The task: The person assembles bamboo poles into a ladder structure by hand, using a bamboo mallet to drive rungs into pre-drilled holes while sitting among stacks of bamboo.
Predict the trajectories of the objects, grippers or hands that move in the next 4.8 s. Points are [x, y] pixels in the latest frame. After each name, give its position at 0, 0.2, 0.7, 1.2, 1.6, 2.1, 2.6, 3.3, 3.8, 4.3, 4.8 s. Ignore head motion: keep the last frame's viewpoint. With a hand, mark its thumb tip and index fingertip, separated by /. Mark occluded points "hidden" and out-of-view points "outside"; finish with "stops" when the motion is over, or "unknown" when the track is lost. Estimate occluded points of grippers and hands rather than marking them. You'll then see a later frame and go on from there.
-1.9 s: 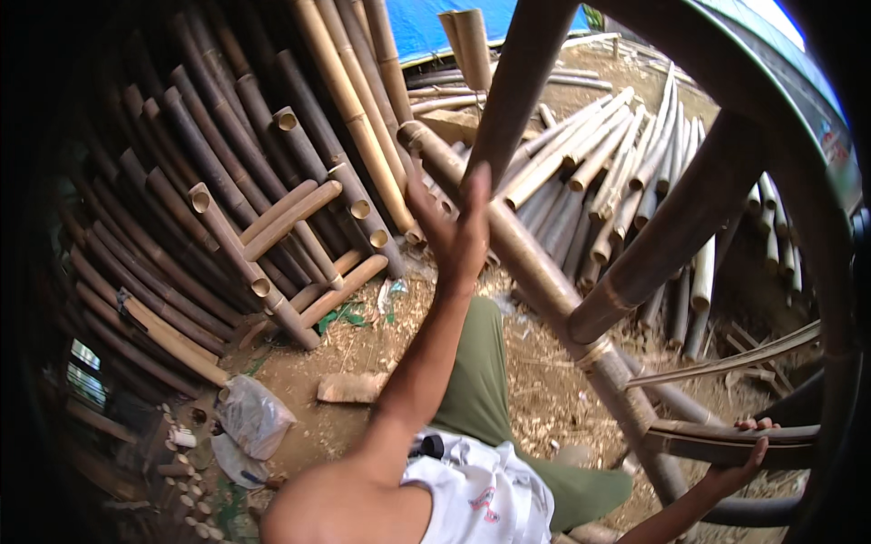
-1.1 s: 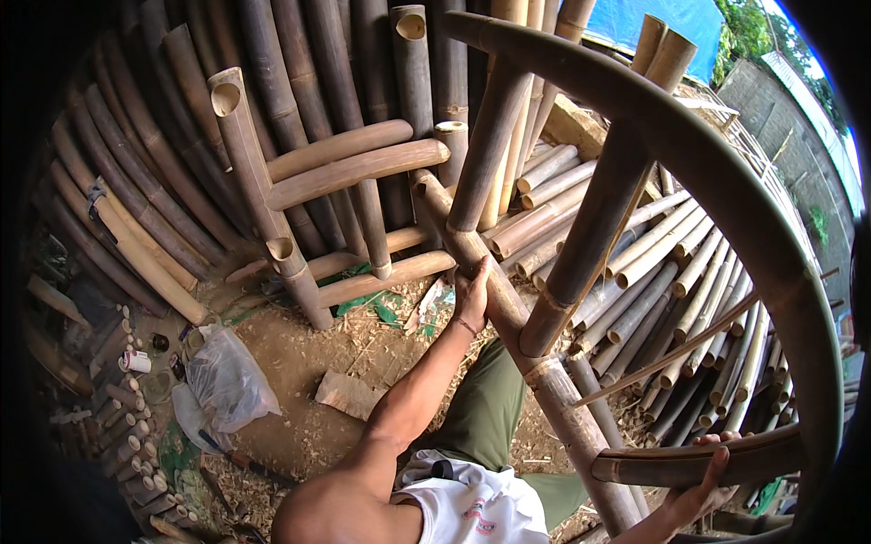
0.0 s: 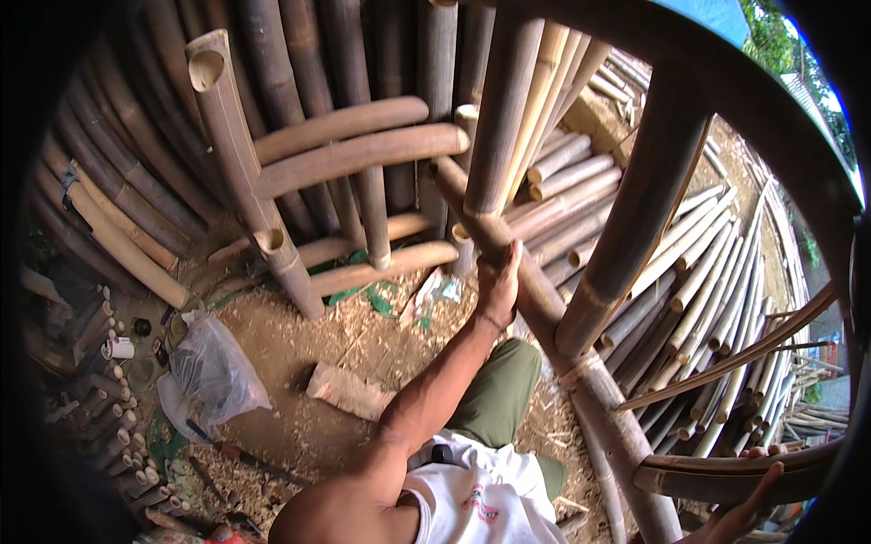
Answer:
bamboo ladder frame with rungs: [580, 360] [573, 368] [575, 373] [552, 381] [560, 372] [627, 446] [594, 492] [590, 535] [576, 527] [586, 521] [591, 511]
bamboo rail with drilled holes: [789, 122] [794, 118] [797, 147] [798, 175] [792, 209] [805, 346] [676, 462] [630, 529] [626, 516] [633, 524] [646, 507]
short brown bamboo rung: [735, 479] [723, 496] [708, 507] [694, 527] [716, 493] [701, 543] outside outside outside outside outside
pale green bamboo mallet: hidden hidden hidden hidden hidden hidden hidden outside outside outside [610, 539]
left hand: [514, 248]/[512, 245] [514, 242]/[514, 243] [522, 242]/[520, 238] [502, 252]/[508, 246] [515, 247]/[511, 246] [580, 357]/[582, 357] [570, 400]/[559, 399] [622, 450]/[656, 433] [629, 445]/[653, 439] [629, 446]/[651, 437] [633, 442]/[648, 434]

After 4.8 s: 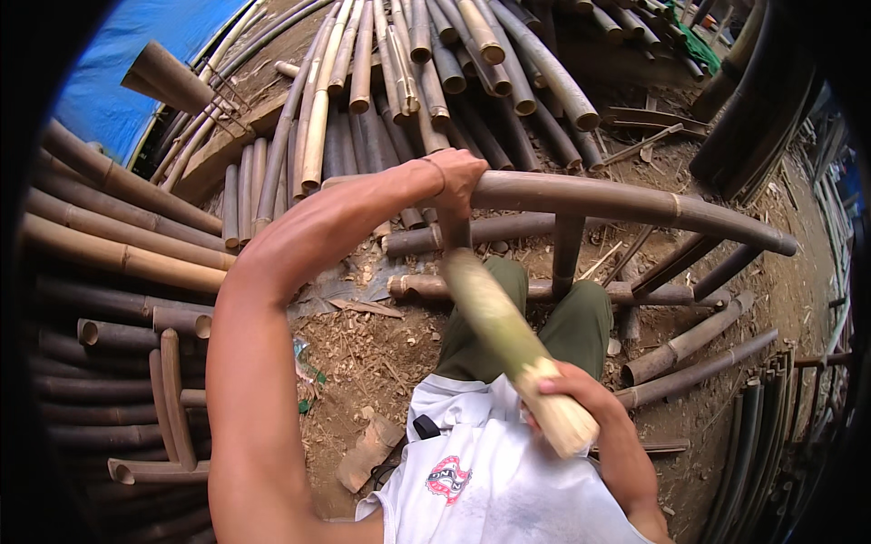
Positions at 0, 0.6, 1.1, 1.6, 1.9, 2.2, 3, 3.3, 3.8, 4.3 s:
bamboo ladder frame with rungs: [558, 288] [559, 280] [561, 280] [559, 281] [561, 283] [559, 282] [574, 287] [563, 293] [631, 291] [648, 286]
bamboo rail with drilled holes: [599, 197] [597, 199] [602, 199] [599, 201] [603, 201] [599, 201] [626, 201] [608, 211] [639, 198] [646, 204]
pale green bamboo mallet: [514, 347] [419, 263] [403, 254] [407, 263] [405, 264] [407, 266] [479, 297] [692, 374] [759, 321] [757, 305]
left hand: [463, 213]/[469, 183] [465, 204]/[470, 180] [463, 221]/[468, 189] [459, 212]/[464, 182] [455, 212]/[463, 180] [460, 209]/[466, 180] [455, 202]/[471, 169] [415, 233]/[430, 188] [616, 224]/[620, 183] [623, 222]/[626, 188]
right hand: [542, 385]/[521, 379] [403, 279]/[403, 284] [392, 278]/[392, 281] [394, 270]/[388, 280] [387, 278]/[387, 280] [395, 284]/[398, 282] [471, 336]/[474, 295] [649, 451]/[682, 405] [742, 350]/[760, 336] [752, 321]/[767, 303]

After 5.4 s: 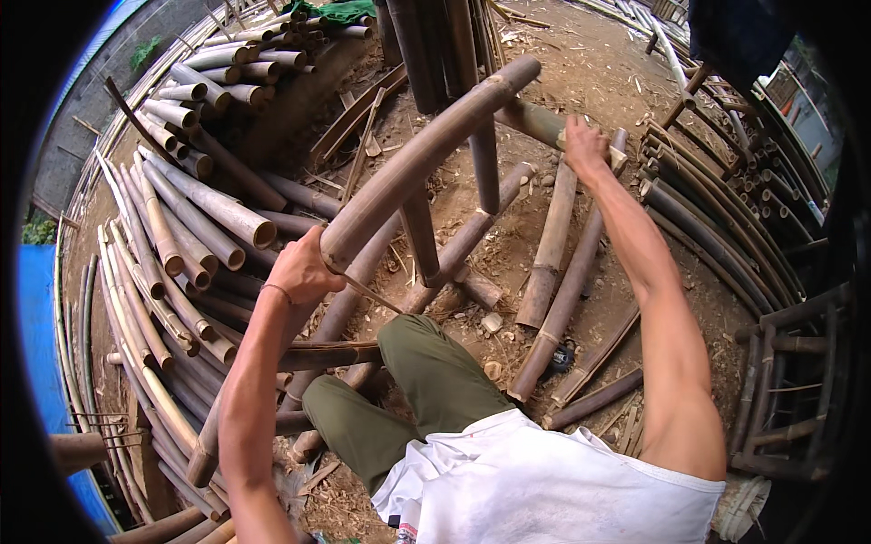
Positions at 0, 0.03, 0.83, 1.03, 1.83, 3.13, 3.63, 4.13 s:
bamboo ladder frame with rungs: [415, 302] [413, 304] [366, 343] [353, 368] [333, 400] [383, 388] [382, 380] [406, 364]
bamboo rail with drilled holes: [343, 238] [343, 240] [333, 251] [298, 286] [275, 325] [326, 323] [321, 338] [368, 279]
short brown bamboo rung: [418, 231] [416, 235] [411, 240] [393, 257] [358, 308] [418, 295] [405, 293] [416, 291]
pale green bamboo mallet: [555, 131] [551, 133] [548, 210] [526, 349] [286, 474] [469, 427] [550, 246] [545, 188]
left hand: [342, 280]/[326, 245] [344, 278]/[328, 244] [333, 301]/[316, 250] [272, 387]/[256, 340] [244, 416]/[225, 402] [252, 493]/[232, 466] [332, 406]/[296, 350] [403, 265]/[376, 237]
right hand: [568, 145]/[568, 124] [571, 147]/[571, 126] [564, 217]/[570, 203] [569, 373]/[559, 356] [281, 495]/[290, 478] [555, 459]/[520, 397] [586, 302]/[591, 250] [553, 204]/[547, 176]

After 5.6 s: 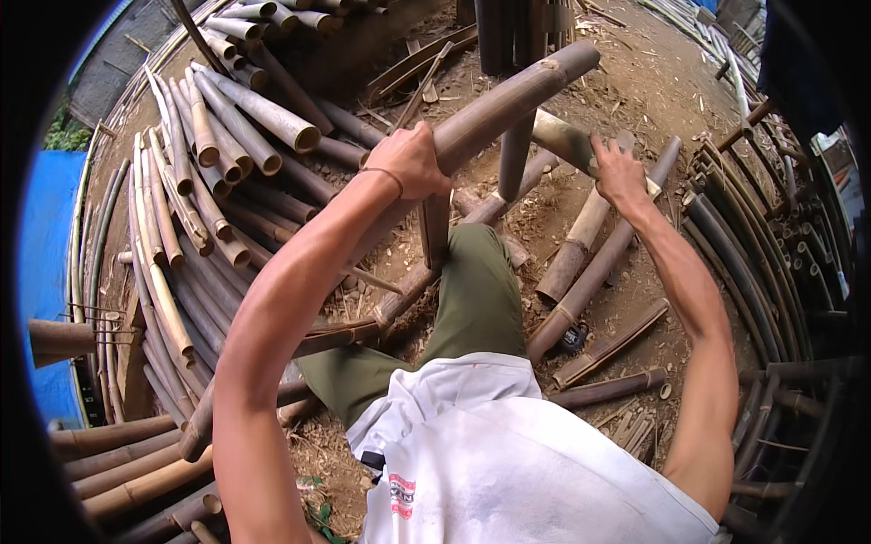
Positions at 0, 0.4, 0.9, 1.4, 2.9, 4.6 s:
bamboo ladder frame with rungs: [389, 307] [381, 315] [377, 315] [363, 331] [386, 315] [347, 343]
bamboo rail with drilled holes: [381, 218] [332, 260] [329, 259] [321, 255] [344, 236] [256, 228]
short brown bamboo rung: [434, 224] [391, 240] [355, 269] [165, 448] [440, 220] [358, 384]
pale green bamboo mallet: [582, 152] [595, 220] [597, 300] stops
left hand: [443, 187]/[419, 151] [304, 320]/[285, 258] [259, 376]/[227, 348] [207, 438]/[190, 396] [157, 424]/[162, 402] [91, 393]/[93, 369]
right hand: [605, 173]/[596, 131] [580, 248]/[610, 235] [541, 133]/[521, 142] [475, 80]/[469, 92] [588, 157]/[565, 146] [521, 207]/[520, 177]

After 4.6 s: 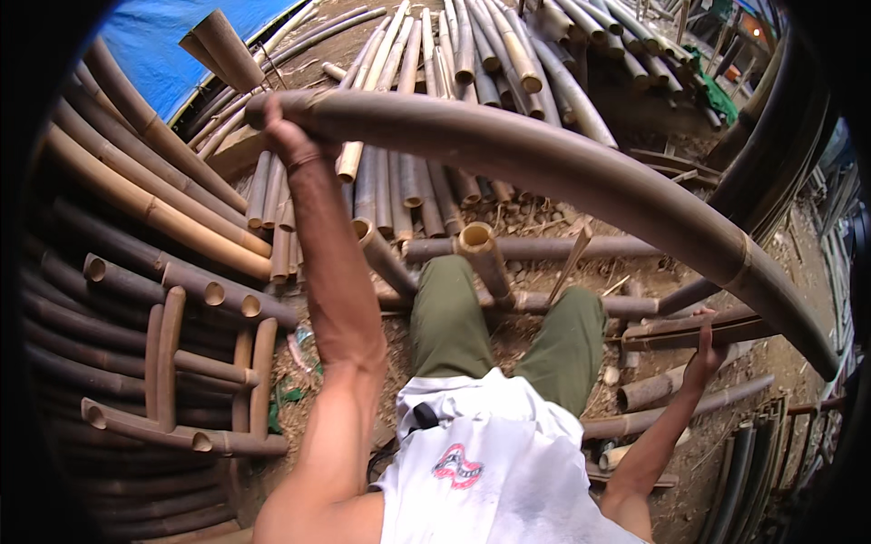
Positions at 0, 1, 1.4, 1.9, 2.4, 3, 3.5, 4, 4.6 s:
bamboo ladder frame with rungs: [524, 302] [543, 301] [543, 301] [543, 301] [543, 301] [523, 304] [542, 270] [566, 279] [589, 294]
bamboo rail with drilled holes: [599, 177] [579, 213] [547, 254] [510, 289] [519, 347] [541, 341] stops
short brown bamboo rung: [701, 329] [690, 388] [670, 412] [647, 390] [644, 349] stops
left hand: [269, 97]/[295, 87] [336, 86]/[360, 83] [331, 148]/[349, 146] [350, 227]/[357, 230] [353, 330]/[360, 333] [488, 230]/[457, 224] [511, 252]/[499, 236] [602, 232]/[593, 220] [545, 176]/[554, 182]
right hand: [706, 325]/[714, 308] [672, 384]/[682, 366] [652, 415]/[678, 403] [644, 375]/[666, 376] [548, 243]/[567, 226] [546, 248]/[551, 246] [569, 231]/[576, 244] [567, 265]/[567, 271] [595, 507]/[601, 513]

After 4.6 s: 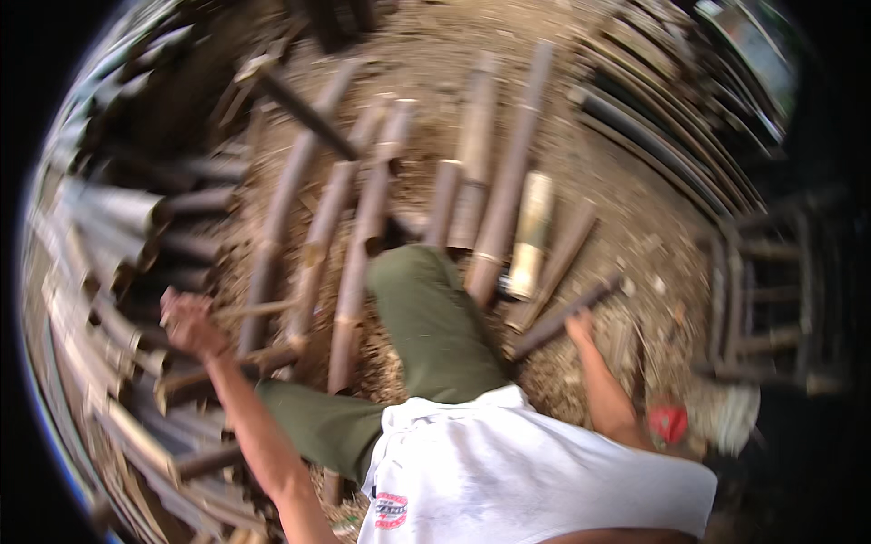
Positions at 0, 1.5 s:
left hand: [168, 303]/[177, 290] [364, 316]/[341, 310]
right hand: [568, 315]/[578, 308] [521, 254]/[539, 240]

